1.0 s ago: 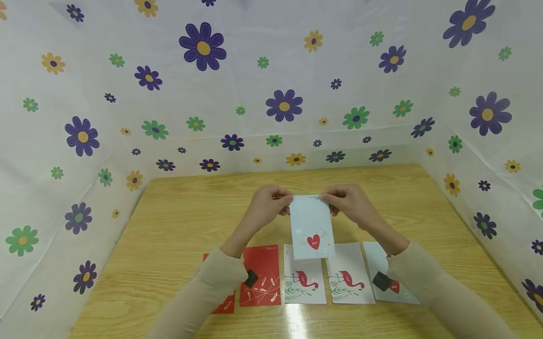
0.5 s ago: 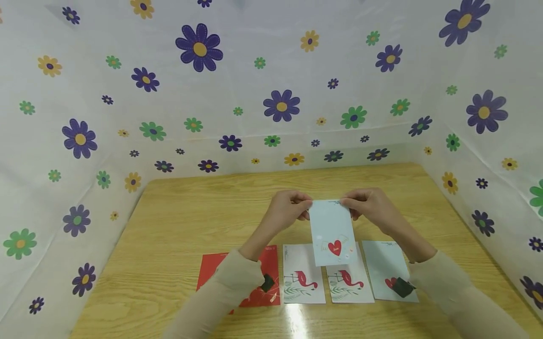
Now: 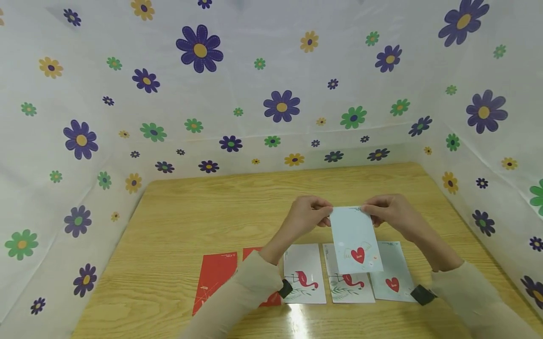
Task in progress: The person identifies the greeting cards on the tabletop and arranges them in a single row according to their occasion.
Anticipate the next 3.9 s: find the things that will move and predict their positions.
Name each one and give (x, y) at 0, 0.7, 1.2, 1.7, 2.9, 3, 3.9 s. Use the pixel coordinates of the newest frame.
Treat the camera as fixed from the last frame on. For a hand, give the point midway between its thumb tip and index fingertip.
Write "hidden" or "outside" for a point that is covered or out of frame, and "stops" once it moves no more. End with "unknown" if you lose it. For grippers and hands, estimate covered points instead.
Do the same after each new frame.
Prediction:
light blue card with red heart: (356, 240) (389, 251) (405, 255) (422, 259) (438, 271) (439, 272) (433, 273)
left hand: (331, 209) (359, 220) (373, 223) (388, 229) (404, 243) (405, 243) (402, 254)
right hand: (360, 208) (389, 218) (407, 221) (424, 225) (443, 238) (442, 239) (438, 241)

